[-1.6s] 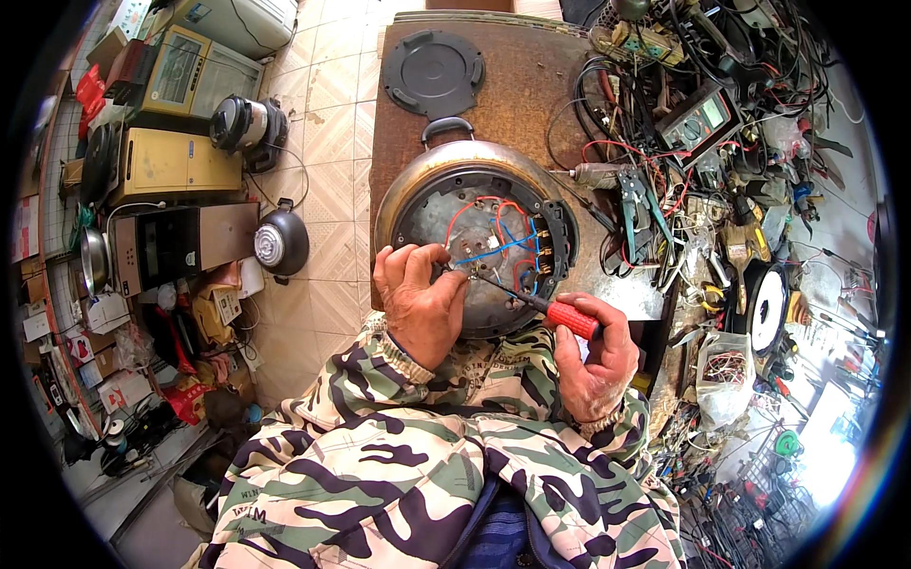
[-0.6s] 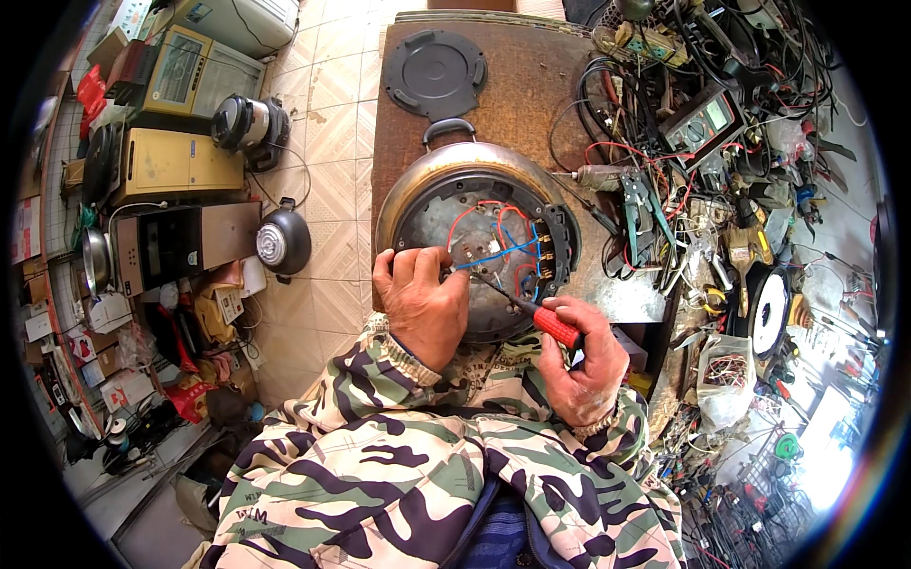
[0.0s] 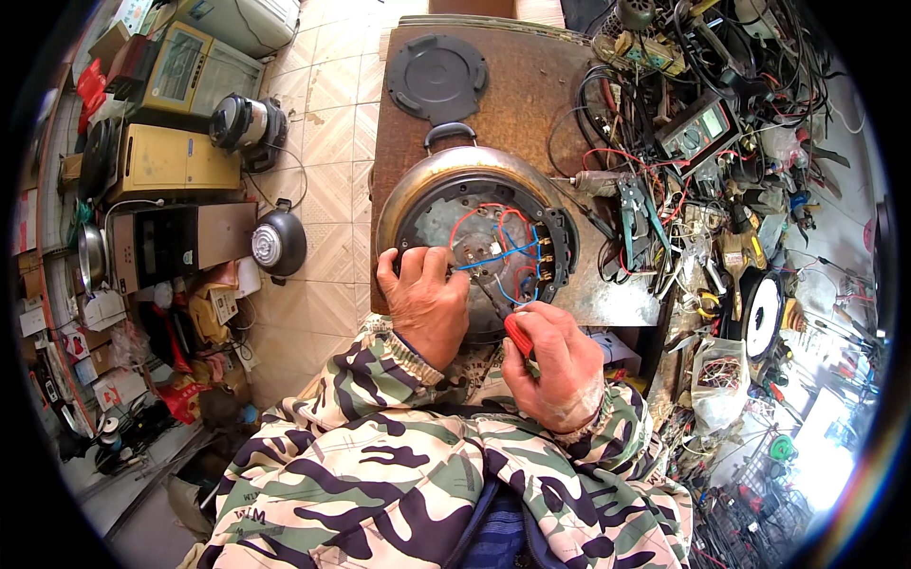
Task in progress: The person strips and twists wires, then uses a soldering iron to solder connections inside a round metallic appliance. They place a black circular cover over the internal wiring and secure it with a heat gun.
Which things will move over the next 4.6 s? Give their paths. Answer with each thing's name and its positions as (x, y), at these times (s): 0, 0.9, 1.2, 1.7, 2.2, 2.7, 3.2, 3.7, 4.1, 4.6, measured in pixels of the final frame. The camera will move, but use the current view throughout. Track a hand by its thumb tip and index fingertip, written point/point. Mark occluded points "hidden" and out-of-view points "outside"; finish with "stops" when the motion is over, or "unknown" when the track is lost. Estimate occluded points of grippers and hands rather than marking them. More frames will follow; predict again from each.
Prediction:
red-handled screwdriver: (510, 323) (497, 322) (495, 321) (492, 320) (483, 302) (499, 314) (513, 307) (487, 317) (485, 317) (505, 309)
left hand: (459, 286)/(461, 277) (460, 287)/(460, 280) (460, 287)/(460, 280) (461, 286)/(460, 283) (464, 290)/(464, 278) (418, 338)/(397, 297) (416, 326)/(415, 312) (483, 331)/(465, 280) (489, 332)/(463, 271) (490, 334)/(464, 272)
right hand: (510, 344)/(518, 313) (491, 338)/(504, 318) (481, 337)/(500, 306) (485, 336)/(501, 325) (480, 334)/(500, 316) (495, 325)/(503, 301) (516, 326)/(518, 301) (503, 326)/(489, 308) (474, 321)/(487, 313) (500, 318)/(513, 310)

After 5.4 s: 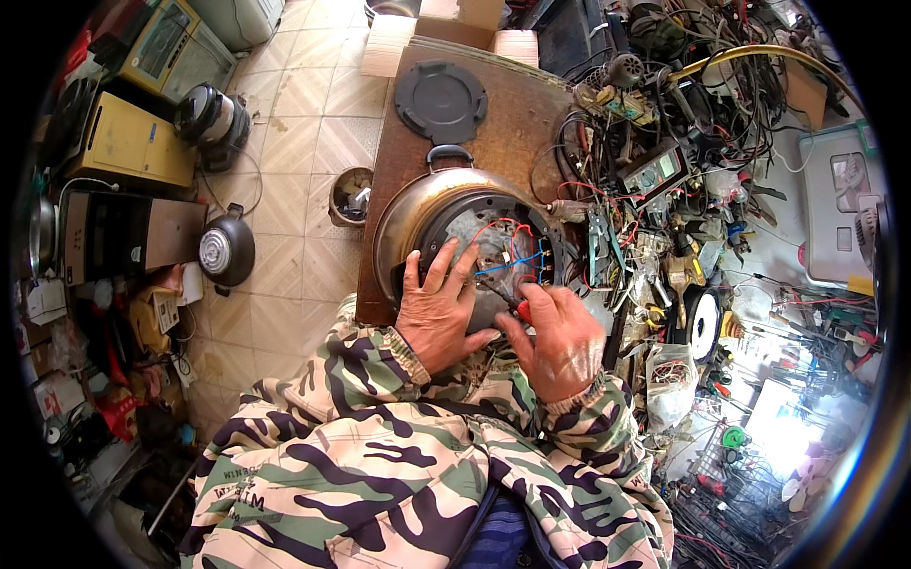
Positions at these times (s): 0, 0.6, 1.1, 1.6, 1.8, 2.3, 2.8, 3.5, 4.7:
red-handled screwdriver: (521, 309) (522, 305) (516, 302) (499, 285) (503, 280) (511, 266) (543, 248) (573, 232) hidden
short red wire: hidden hidden hidden hidden hidden hidden hidden (448, 309) (462, 295)
right hand: (520, 316)/(529, 307) (513, 300)/(527, 300) (516, 321)/(524, 308) (501, 322)/(505, 327) (506, 323)/(510, 335) (521, 310)/(509, 328) (579, 328)/(566, 342) (511, 301)/(517, 286) (471, 300)/(470, 291)

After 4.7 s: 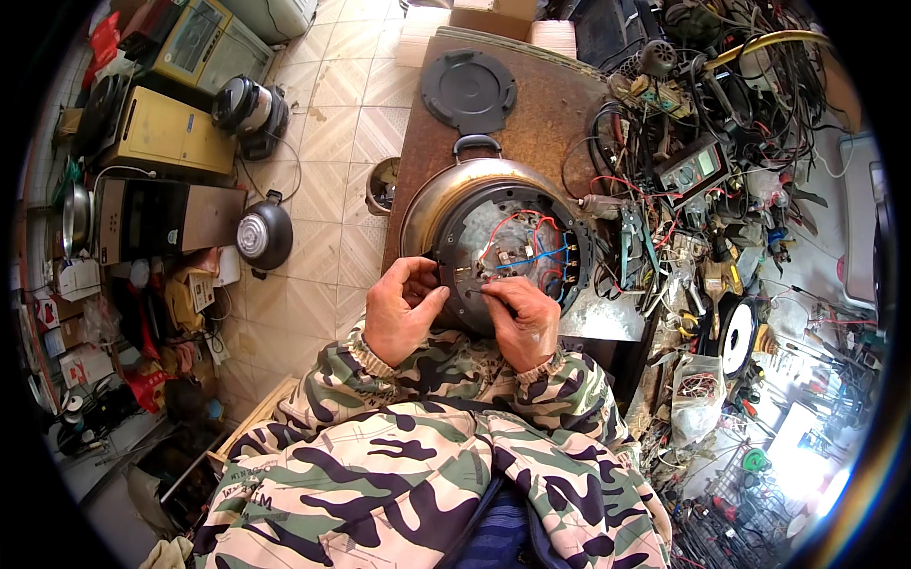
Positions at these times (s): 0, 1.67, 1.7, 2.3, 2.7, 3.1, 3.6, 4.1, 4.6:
left hand: (442, 290)/(432, 268) (446, 295)/(435, 273) (446, 295)/(435, 274) (446, 295)/(433, 275) (438, 289)/(431, 269) (454, 297)/(452, 284) (403, 288)/(402, 279) (397, 288)/(394, 277) (374, 247)/(373, 243)
right hand: (488, 296)/(487, 287) (479, 294)/(471, 276) (478, 294)/(470, 276) (590, 298)/(601, 280) (499, 293)/(499, 273) (472, 306)/(473, 296) (525, 320)/(529, 312) (548, 323)/(550, 318) (590, 302)/(602, 296)

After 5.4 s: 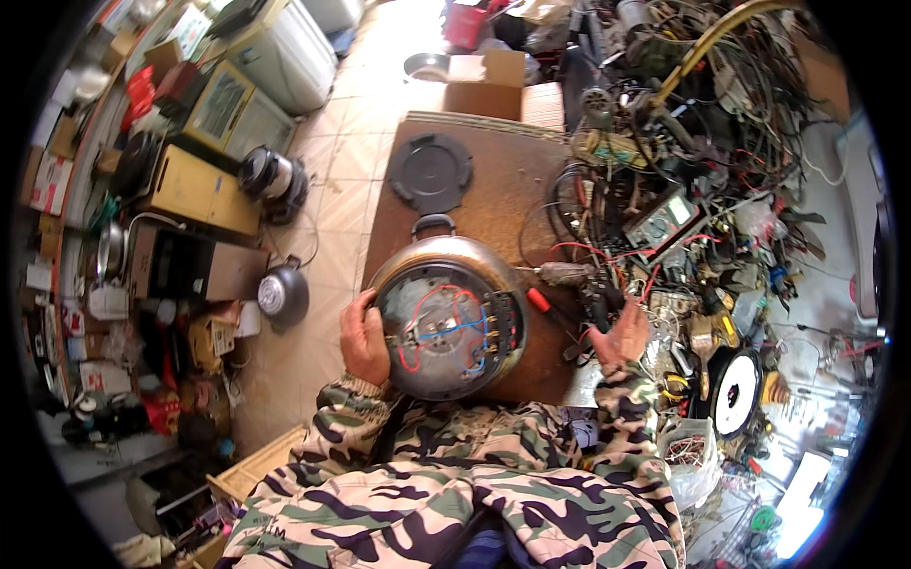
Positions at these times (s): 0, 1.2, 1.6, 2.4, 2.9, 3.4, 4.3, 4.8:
left hand: (371, 311)/(371, 293) (365, 312)/(369, 297) (365, 313)/(368, 297) (362, 312)/(369, 298) (372, 312)/(373, 296) (373, 313)/(375, 296) (412, 366)/(366, 308) (425, 377)/(364, 312)
right hand: (594, 327)/(631, 292) (635, 356)/(678, 340) (635, 354)/(679, 341) (634, 356)/(677, 341) (640, 354)/(682, 339) stops

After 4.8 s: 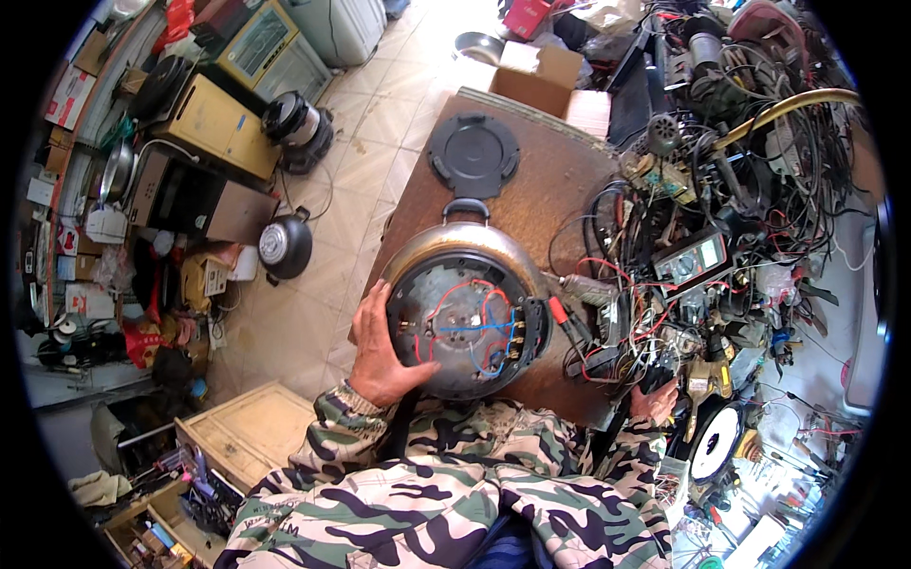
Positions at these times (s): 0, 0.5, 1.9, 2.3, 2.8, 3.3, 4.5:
left hand: (432, 365)/(385, 285) (435, 362)/(394, 279) (438, 370)/(404, 282) (436, 371)/(405, 280) (386, 223)/(362, 152) (394, 291)/(388, 237) (358, 304)/(341, 253)
right hand: (637, 378)/(680, 376) (634, 389)/(674, 389) (523, 394)/(561, 375) (504, 379)/(535, 364) (502, 383)/(534, 369) (498, 384)/(529, 369) (516, 437)/(526, 431)

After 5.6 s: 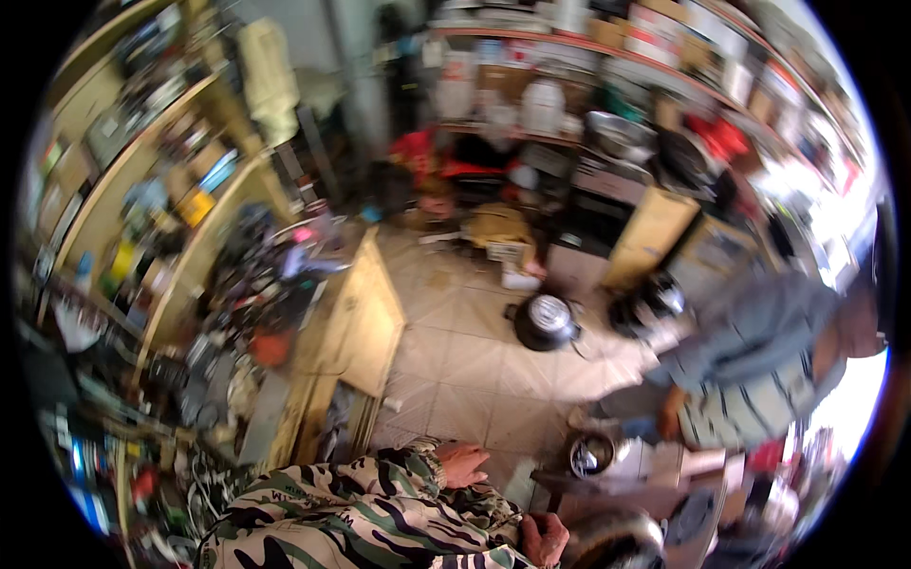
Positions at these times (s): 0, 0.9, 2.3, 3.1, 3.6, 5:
translucent plastic bag: hidden (191, 397) (186, 376) (193, 313) (255, 274) (232, 339)
left hand: (483, 476)/(483, 456) (384, 423)/(369, 417) (175, 388)/(176, 390) (153, 363)/(174, 351) (252, 304)/(255, 305) (186, 404)/(190, 392)
right hand: (526, 519)/(531, 514) (430, 361)/(434, 357) (343, 319)/(348, 317) (331, 324)/(334, 319) (322, 312)/(325, 309) (267, 278)/(273, 257)

